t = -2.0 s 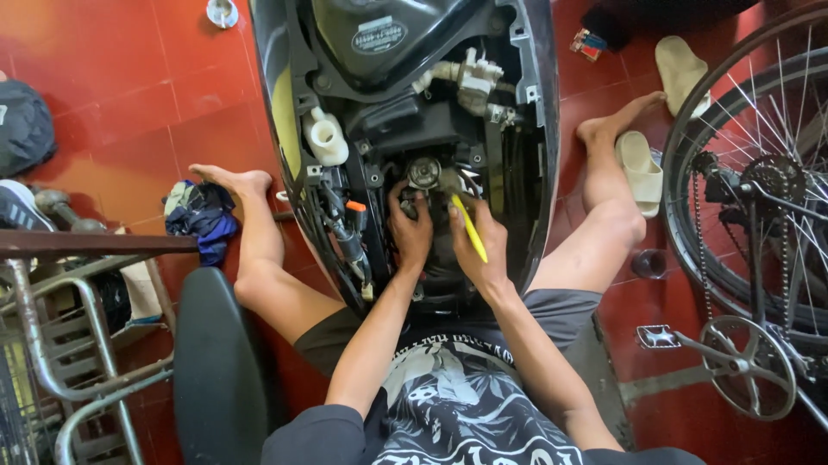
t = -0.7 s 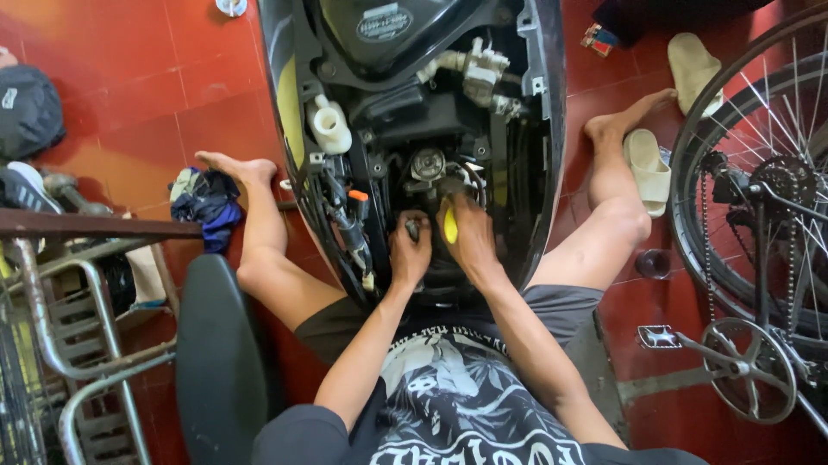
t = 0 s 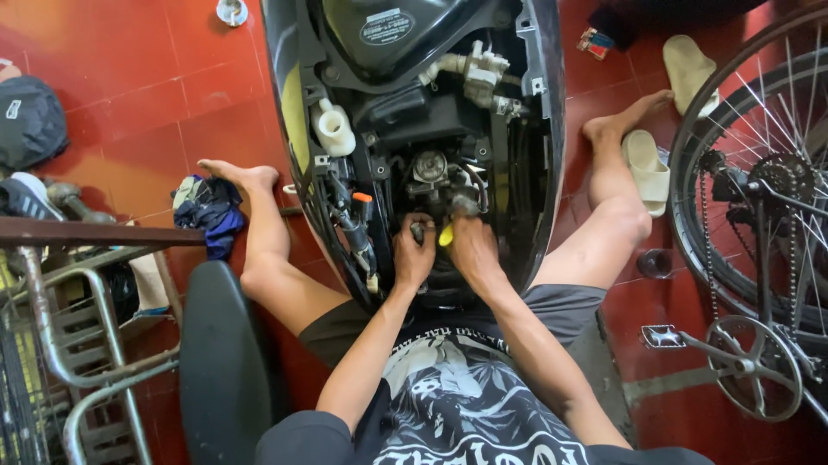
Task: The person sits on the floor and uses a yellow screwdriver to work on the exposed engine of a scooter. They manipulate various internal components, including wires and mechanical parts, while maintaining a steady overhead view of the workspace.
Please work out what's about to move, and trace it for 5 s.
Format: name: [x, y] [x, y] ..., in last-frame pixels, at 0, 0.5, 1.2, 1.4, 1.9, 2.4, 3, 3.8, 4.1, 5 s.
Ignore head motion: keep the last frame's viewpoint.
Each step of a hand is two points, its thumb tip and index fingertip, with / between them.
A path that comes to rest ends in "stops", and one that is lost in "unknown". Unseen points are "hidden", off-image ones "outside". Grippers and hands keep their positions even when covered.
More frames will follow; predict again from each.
yellow-handled cleaning brush: [453, 222] [455, 216] [470, 218] [466, 193] [468, 211] [467, 216] [467, 219] [465, 216] [464, 223] [457, 212]
right hand: [453, 232]/[456, 231] [458, 233]/[452, 214] [447, 237]/[461, 218] [462, 213]/[465, 199] [474, 223]/[462, 213] [471, 232]/[471, 238] [478, 234]/[478, 246] [471, 231]/[466, 227] [475, 241]/[471, 234] [454, 227]/[444, 209]

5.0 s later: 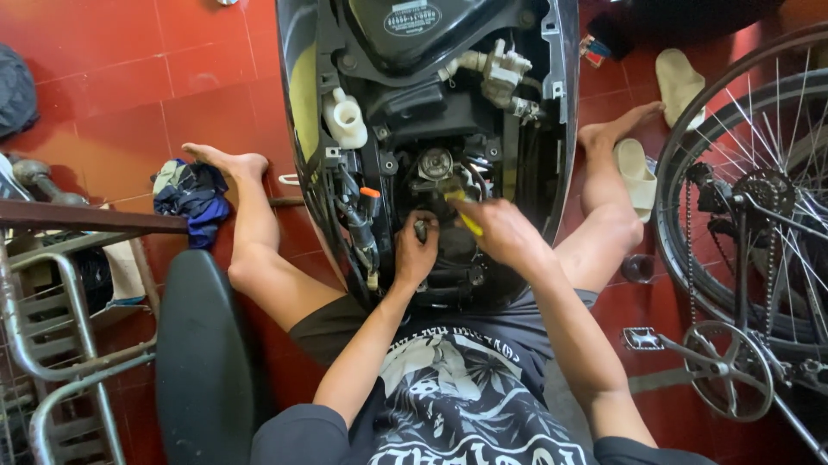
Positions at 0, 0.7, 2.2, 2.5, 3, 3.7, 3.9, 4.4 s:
right hand: [460, 227]/[450, 208] [469, 206]/[457, 190] [458, 211]/[457, 202] [460, 213]/[460, 207] [467, 214]/[471, 215] [471, 229]/[463, 221] [461, 213]/[453, 204] [452, 231]/[461, 218]

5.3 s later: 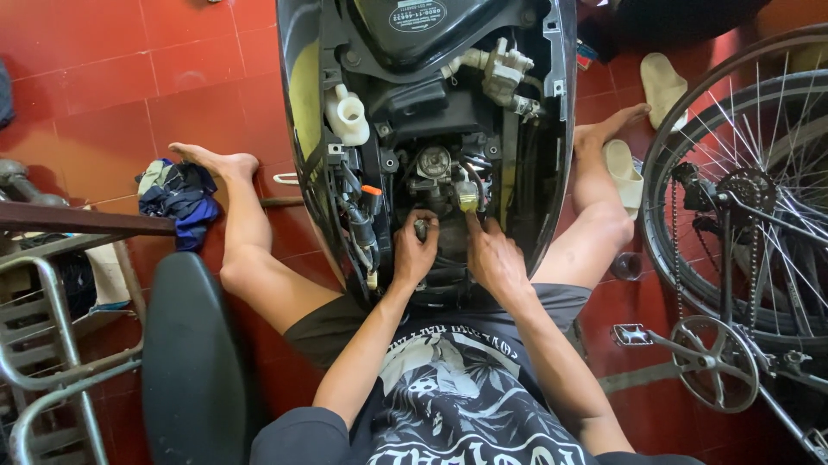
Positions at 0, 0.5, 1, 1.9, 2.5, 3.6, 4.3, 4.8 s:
yellow-handled cleaning brush: [470, 213] [474, 213] [477, 208] [468, 208] [479, 195] [464, 199] [475, 202] [464, 187]
left hand: [431, 219]/[434, 218] [471, 207]/[463, 178] [457, 210]/[453, 186] [439, 205]/[444, 201] [448, 210]/[447, 197] [452, 213]/[449, 189] [438, 207]/[442, 198] [440, 207]/[445, 200]
right hand: [472, 242]/[467, 214] [470, 244]/[474, 214] [477, 228]/[480, 206] [474, 236]/[468, 213] [478, 227]/[484, 206] [465, 230]/[468, 208] [483, 229]/[480, 208] [476, 217]/[475, 195]

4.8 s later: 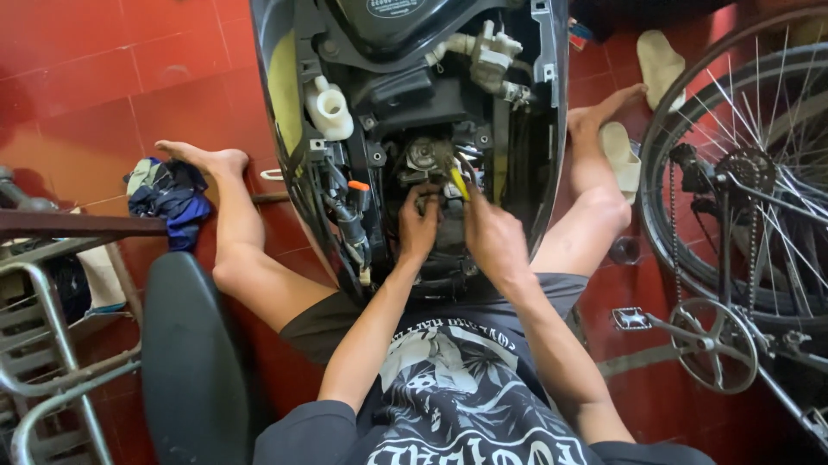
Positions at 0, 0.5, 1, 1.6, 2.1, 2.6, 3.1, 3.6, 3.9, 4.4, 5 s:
yellow-handled cleaning brush: [457, 178] [457, 197] [454, 193] [461, 199] [459, 210] [463, 228] [474, 223] [474, 196] [470, 219] [467, 201] [468, 206]
left hand: [433, 199]/[438, 192] [432, 197]/[438, 190] [432, 197]/[437, 190] [430, 196]/[437, 191] [432, 199]/[437, 193] [421, 196]/[428, 192] [421, 196]/[427, 192] [418, 193]/[424, 190] [422, 193]/[430, 193] [449, 256]/[450, 224] [451, 245]/[443, 228]
right hand: [470, 209]/[468, 186] [468, 230]/[467, 210] [462, 225]/[458, 206] [470, 219]/[465, 207] [471, 237]/[467, 235] [476, 252]/[468, 241] [486, 241]/[489, 237] [476, 209]/[490, 199] [460, 225]/[467, 220] [467, 211]/[469, 197] [460, 218]/[467, 206]

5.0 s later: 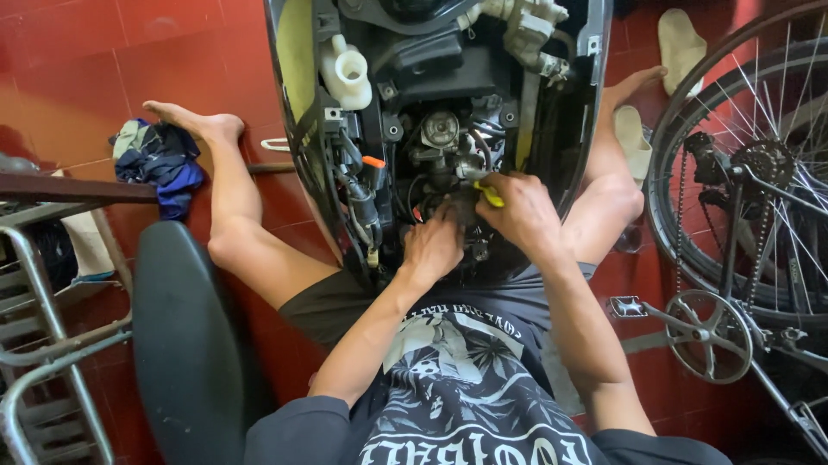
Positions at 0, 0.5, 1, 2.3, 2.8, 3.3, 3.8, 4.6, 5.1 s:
yellow-handled cleaning brush: [483, 189] [482, 183] [479, 173] [455, 169] [433, 180] [435, 198] stops
left hand: [463, 229]/[454, 211] [465, 248]/[455, 212] [464, 249]/[454, 215] [450, 172]/[459, 151] [428, 172]/[437, 162] [447, 208]/[456, 201] [441, 206]/[455, 196] stops
right hand: [474, 202]/[481, 189] [486, 194]/[488, 177] [475, 189]/[493, 174] [456, 219]/[463, 207] [469, 201]/[476, 182] [476, 146]/[482, 144] [485, 123]/[486, 127] [486, 121]/[492, 126] [484, 118]/[475, 125]

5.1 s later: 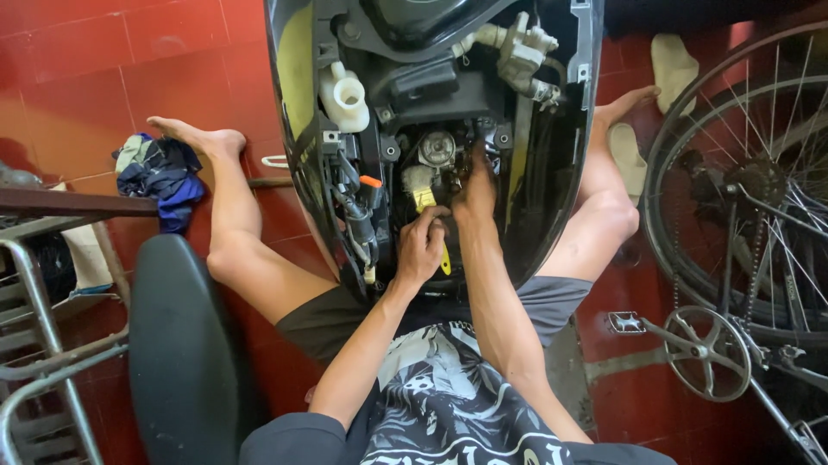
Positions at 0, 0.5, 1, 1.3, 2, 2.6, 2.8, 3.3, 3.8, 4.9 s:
left hand: [438, 222]/[449, 215] [437, 222]/[450, 217] [437, 223]/[450, 218] [436, 221]/[449, 216] [437, 217]/[451, 205] [449, 195]/[451, 185] [453, 198]/[449, 188] [452, 192]/[446, 185] [436, 200]/[444, 195] [434, 205]/[443, 197]
right hand: [481, 138]/[473, 143] [480, 152]/[476, 153] [477, 165]/[467, 167] [469, 172]/[465, 164] [472, 175]/[467, 167] [457, 196]/[465, 184] [469, 197]/[470, 173] [476, 181]/[468, 175] [489, 150]/[480, 146] [487, 146]/[486, 140]

